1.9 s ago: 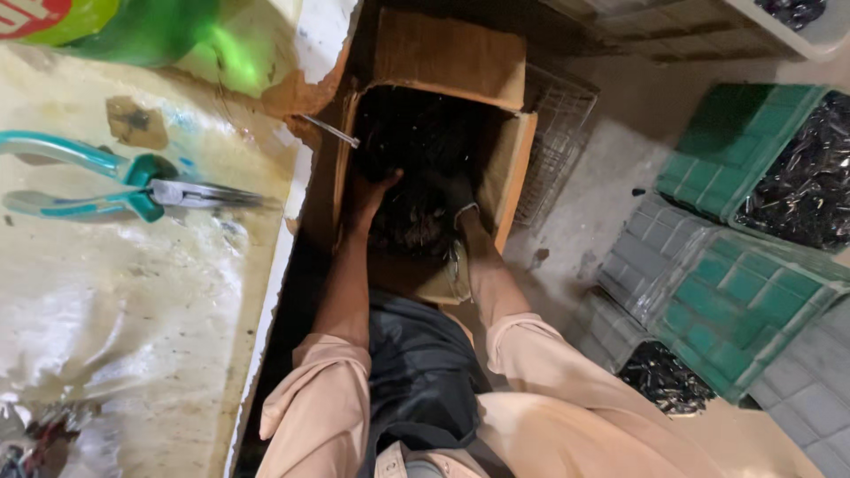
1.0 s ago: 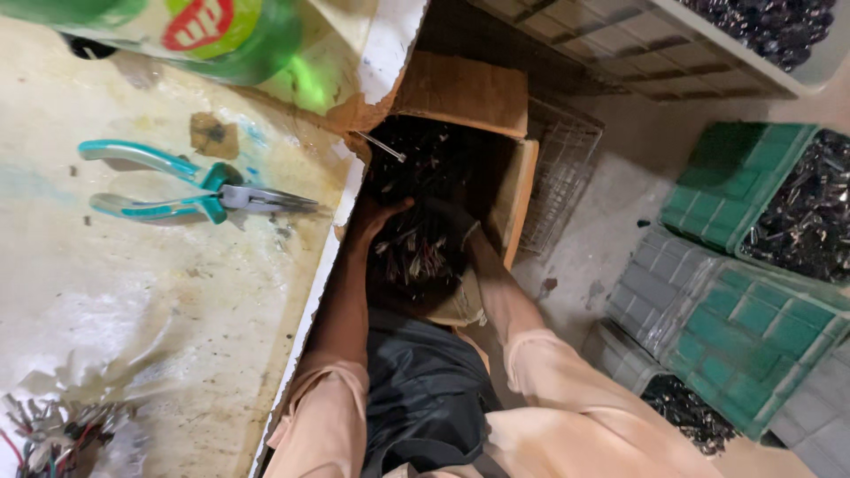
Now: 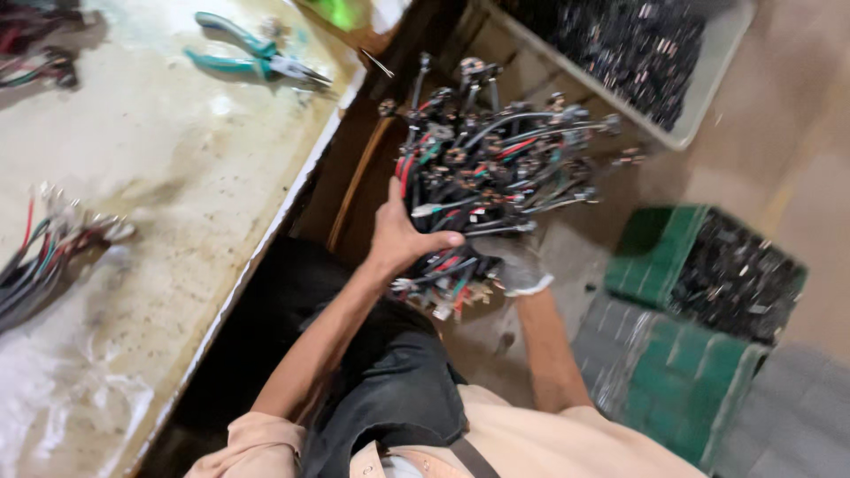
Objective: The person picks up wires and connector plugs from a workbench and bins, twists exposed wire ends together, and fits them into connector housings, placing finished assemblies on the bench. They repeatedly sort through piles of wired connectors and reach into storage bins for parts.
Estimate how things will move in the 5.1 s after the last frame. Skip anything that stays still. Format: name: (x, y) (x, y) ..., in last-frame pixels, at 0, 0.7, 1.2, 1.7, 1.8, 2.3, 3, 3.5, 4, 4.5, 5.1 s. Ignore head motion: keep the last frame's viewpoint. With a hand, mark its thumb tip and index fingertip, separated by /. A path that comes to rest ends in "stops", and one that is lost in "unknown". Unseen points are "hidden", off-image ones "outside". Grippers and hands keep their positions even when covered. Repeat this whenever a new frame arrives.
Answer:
bundle of black wire harnesses: (485, 179) (79, 171) outside (65, 252) (65, 252) (65, 252) (65, 252) (65, 252) (65, 252) (65, 252) outside
open cardboard box: (379, 173) (379, 173) (379, 173) (379, 173) (379, 173) (401, 197) (552, 200) (542, 227) (765, 241) hidden hidden
left hand: (464, 237)/(413, 172) (132, 288)/(110, 266) outside (119, 358)/(90, 353) (136, 347)/(114, 344) (157, 362)/(138, 364) (200, 340)/(195, 341) (465, 458)/(492, 444) outside (277, 429)/(270, 401) (163, 346)/(156, 336)
right hand: (475, 243)/(479, 201) (64, 59)/outside outside (436, 136)/(447, 92) (420, 183)/(426, 153) (417, 217)/(433, 197) (582, 230)/(578, 226) (597, 242)/(596, 235) (744, 274)/(758, 278) (286, 297)/(270, 290) outside

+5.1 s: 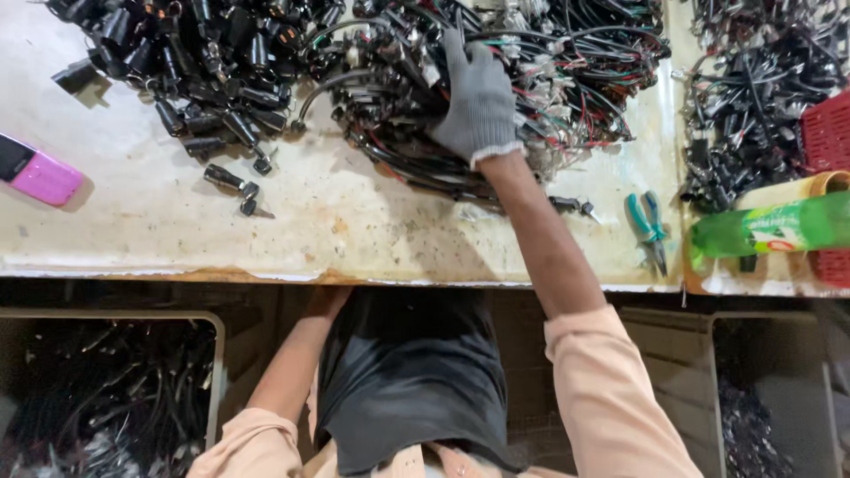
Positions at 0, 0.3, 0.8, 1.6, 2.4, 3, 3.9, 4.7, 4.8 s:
bundle of black wire harnesses: (432, 106) (429, 110) (441, 127) (427, 120) (440, 163) stops
black ignition lock barrel: (223, 177) (223, 177) (223, 177) (223, 177) (223, 177) (255, 251) (406, 342) (376, 350) (376, 350)
black cable with colored leads: hidden hidden hidden hidden hidden hidden (495, 376) (431, 340) (431, 340)
left hand: (374, 250)/(375, 240) (366, 316)/(370, 306) (329, 267)/(315, 241) (326, 339)/(326, 342) (234, 193)/(170, 180) (231, 244)/(244, 222) (425, 359)/(419, 328) unknown
right hand: (435, 113)/(453, 31) (437, 130)/(429, 87) (420, 170)/(419, 107) (421, 192)/(428, 137) (325, 184)/(281, 166) (659, 52)/(671, 24) (433, 346)/(424, 348) (632, 114)/(641, 84) (624, 178)/(632, 153)

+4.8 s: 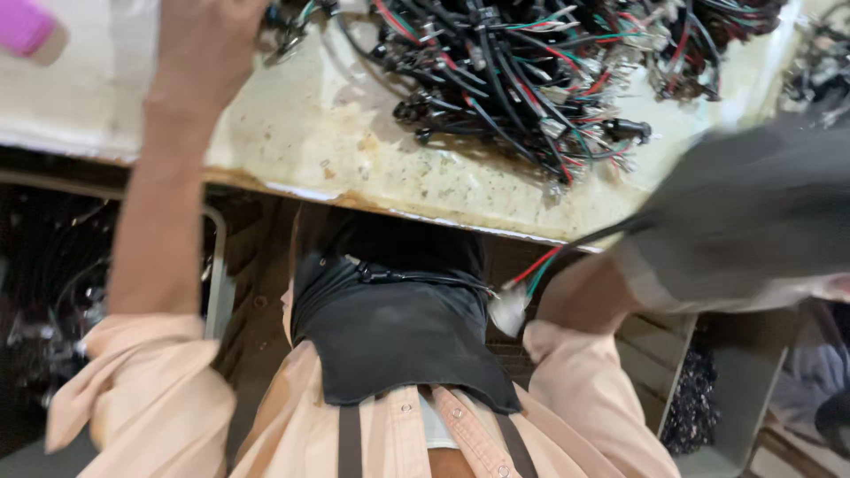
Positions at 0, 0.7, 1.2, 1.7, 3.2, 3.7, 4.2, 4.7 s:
black cable with colored leads: (591, 239) (450, 187) (471, 194) (482, 252) (446, 272) hidden hidden hidden
black ignition lock barrel: hidden hidden (343, 145) (405, 251) (376, 262) hidden hidden hidden
black ignition lock barrel: hidden hidden hidden (345, 135) (338, 120) (341, 168) (370, 169) (372, 169)
black cable with colored leads: hidden hidden hidden hidden hidden (485, 221) (516, 173) (488, 310)
right hand: (725, 151)/(750, 122) (451, 195)/(456, 187) (475, 198)/(470, 194) (440, 261)/(446, 257) (406, 127)/(402, 101) (448, 206)/(461, 198) (501, 172)/(504, 160) (502, 228)/(480, 229)

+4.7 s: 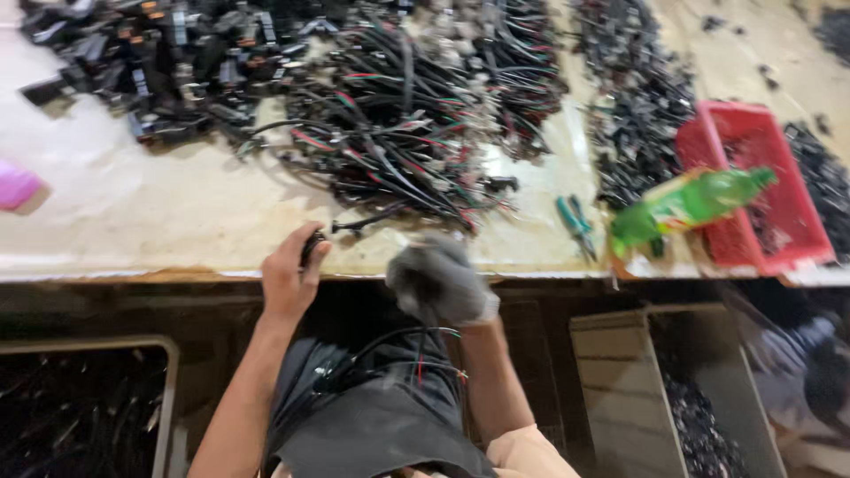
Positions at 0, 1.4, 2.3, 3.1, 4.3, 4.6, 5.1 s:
black ignition lock barrel: (312, 247) (367, 312) (367, 331) (318, 348) hidden hidden hidden
black cable with colored leads: (425, 312) (459, 315) (423, 353) (381, 324) hidden hidden hidden
black cable with colored leads: hidden hidden hidden hidden (435, 262) (440, 275) (443, 280)
left hand: (326, 243)/(317, 226) (372, 332)/(373, 313) (390, 347)/(381, 331) (182, 197)/(163, 153) (362, 324)/(368, 277) (367, 336)/(372, 294) (373, 334)/(366, 309)
right hand: (418, 251)/(404, 259) (390, 342)/(401, 335) (400, 350)/(407, 359) (250, 169)/(240, 159) (368, 318)/(383, 315) (377, 323)/(380, 322) (386, 337)/(391, 332)

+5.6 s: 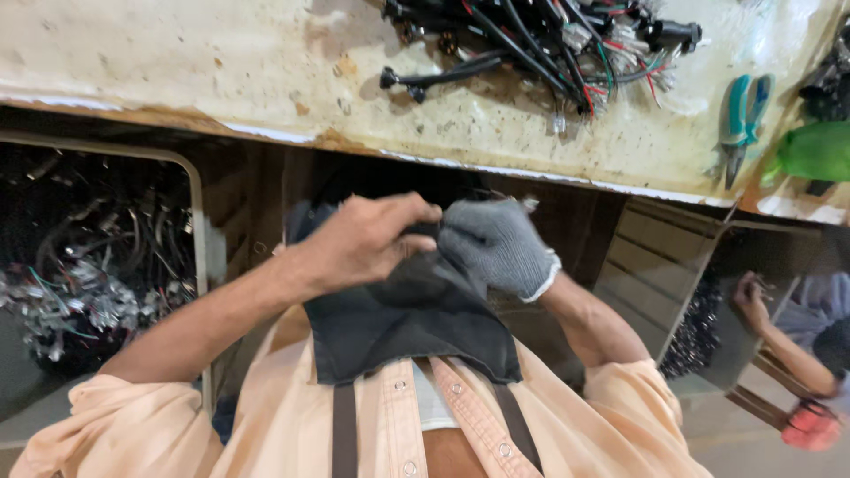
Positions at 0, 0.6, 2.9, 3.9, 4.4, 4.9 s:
black ignition lock barrel: (422, 228) (396, 218) hidden hidden hidden hidden
black cable with colored leads: (491, 212) (459, 225) hidden hidden hidden hidden
black ignition lock barrel: hidden hidden hidden (406, 232) (363, 221) hidden
black cable with colored leads: hidden hidden (469, 235) (498, 268) (435, 210) hidden
black cable with colored leads: hidden hidden hidden hidden (377, 13) (474, 125)
left hand: (427, 244)/(429, 213) (414, 239)/(414, 200) outside (418, 247)/(412, 214) (326, 99)/(347, 72) unknown
right hand: (437, 234)/(440, 221) (435, 223)/(441, 208) (453, 146)/(449, 129) (425, 238)/(431, 238) (375, 4)/outside (435, 152)/(438, 138)

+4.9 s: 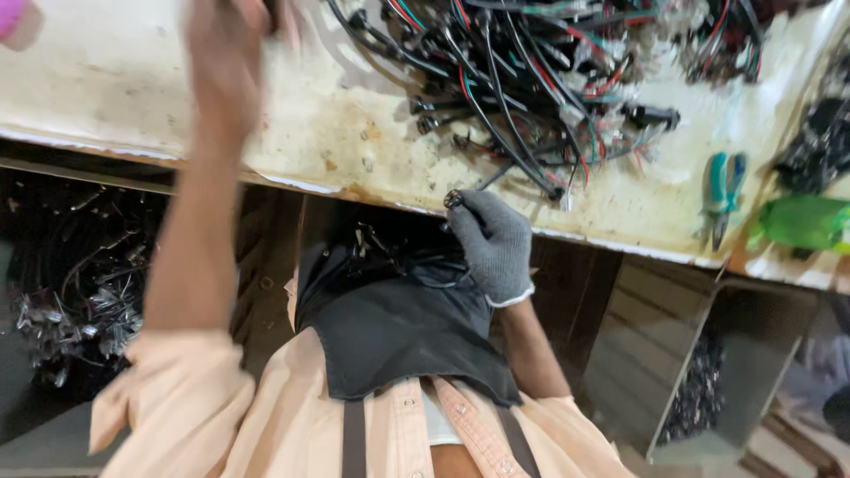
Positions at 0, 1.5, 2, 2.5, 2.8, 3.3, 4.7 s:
black cable with colored leads: hidden (486, 167) (492, 156) (498, 152) (498, 153) (508, 158) (551, 262)
black ignition lock barrel: hidden hidden hidden hidden hidden outside (435, 271)
right hand: (450, 207)/(453, 195) (461, 161)/(457, 137) (460, 148)/(456, 127) (458, 145)/(457, 121) (453, 145)/(455, 121) (465, 147)/(470, 123) (448, 296)/(463, 278)

